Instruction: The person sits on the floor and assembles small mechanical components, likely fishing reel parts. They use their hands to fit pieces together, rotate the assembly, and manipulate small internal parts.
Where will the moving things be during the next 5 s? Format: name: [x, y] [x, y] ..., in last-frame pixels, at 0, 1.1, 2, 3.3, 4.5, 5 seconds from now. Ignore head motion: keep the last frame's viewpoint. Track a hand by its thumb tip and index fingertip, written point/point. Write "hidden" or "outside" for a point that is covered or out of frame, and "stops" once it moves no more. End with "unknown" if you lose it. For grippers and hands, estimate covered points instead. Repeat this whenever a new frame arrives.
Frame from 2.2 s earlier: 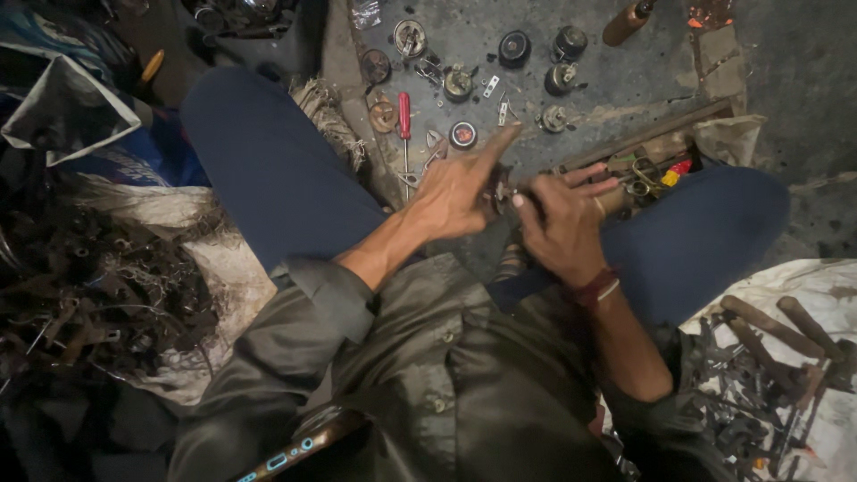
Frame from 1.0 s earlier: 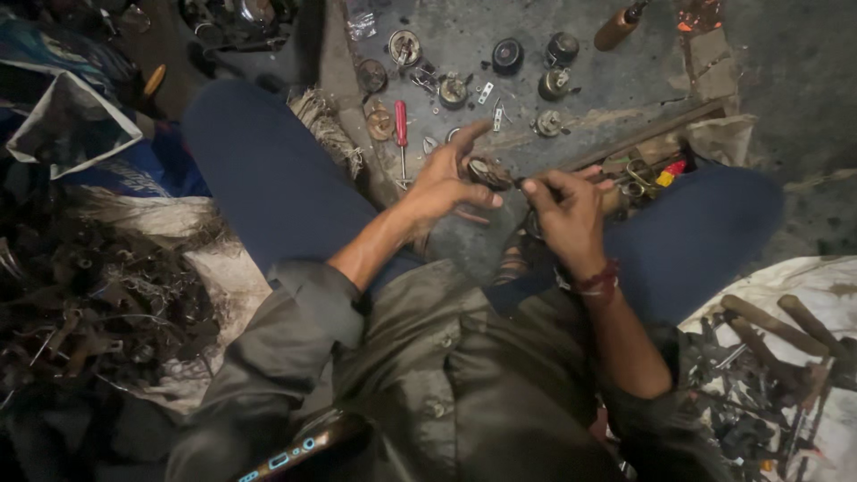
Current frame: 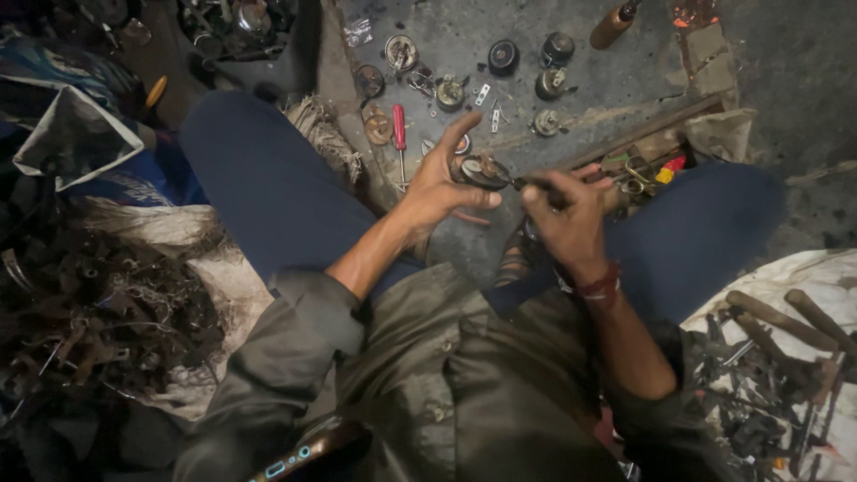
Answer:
round metal bell mechanism with lever: [485, 171] [488, 174] [480, 173] [496, 198] [486, 174] [488, 173]
left hand: [493, 202]/[481, 114] [494, 210]/[486, 119] [486, 202]/[461, 110] [475, 219]/[500, 128] [499, 202]/[472, 105] [493, 205]/[478, 115]

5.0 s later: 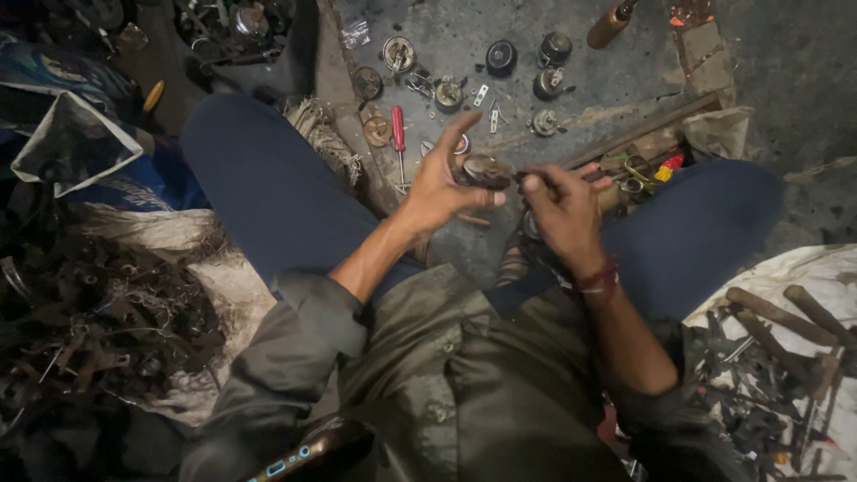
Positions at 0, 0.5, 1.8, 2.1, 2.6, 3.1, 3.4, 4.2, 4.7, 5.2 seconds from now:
black bell dome: [533, 224] [534, 224] hidden [539, 216] [539, 212] [538, 213] hidden hidden [579, 184] [557, 178]
left hand: [493, 203]/[476, 114] [494, 204]/[479, 111] [500, 204]/[489, 108] [500, 194]/[475, 99] [503, 197]/[485, 102] [501, 201]/[485, 104] [501, 204]/[492, 108] [500, 208]/[493, 114] [489, 190]/[469, 99] [500, 199]/[490, 151]
right hand: [526, 178]/[526, 171] [529, 178]/[526, 170] [529, 171]/[537, 152] [537, 170]/[539, 147] [537, 163]/[534, 152] [535, 170]/[536, 154] [531, 166]/[538, 147] [529, 171]/[543, 141] [621, 150]/[578, 155] [584, 159]/[561, 136]

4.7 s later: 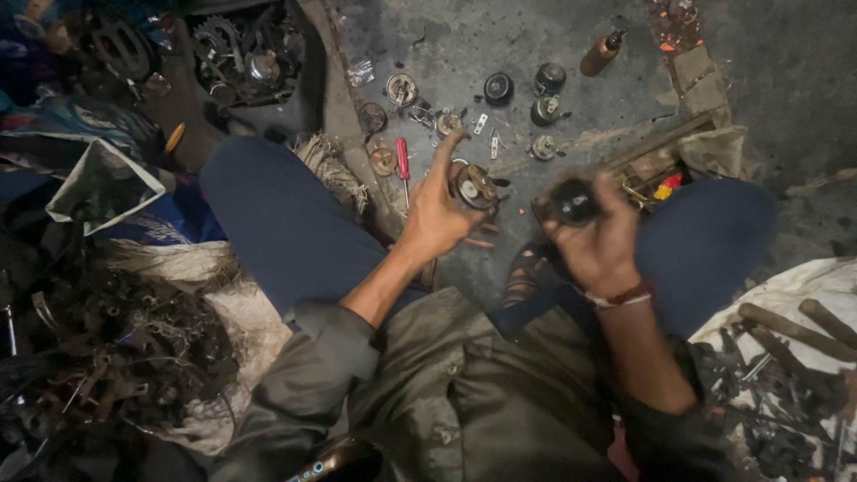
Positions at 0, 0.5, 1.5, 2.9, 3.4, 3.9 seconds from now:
round metal bell mechanism with lever: [474, 186] [474, 191] [486, 210] [485, 196] [488, 205] [491, 210]
black bell dome: [573, 204] [551, 198] hidden hidden hidden hidden
left hand: [486, 212]/[463, 128] [496, 220]/[485, 175] [481, 216]/[485, 181] [493, 226]/[488, 154] [496, 231]/[488, 161] [481, 229]/[494, 170]
right hand: [610, 171]/[570, 176] [575, 180]/[553, 159] [507, 206]/[507, 190] [528, 197]/[525, 199] [527, 202]/[529, 188] [514, 211]/[514, 201]

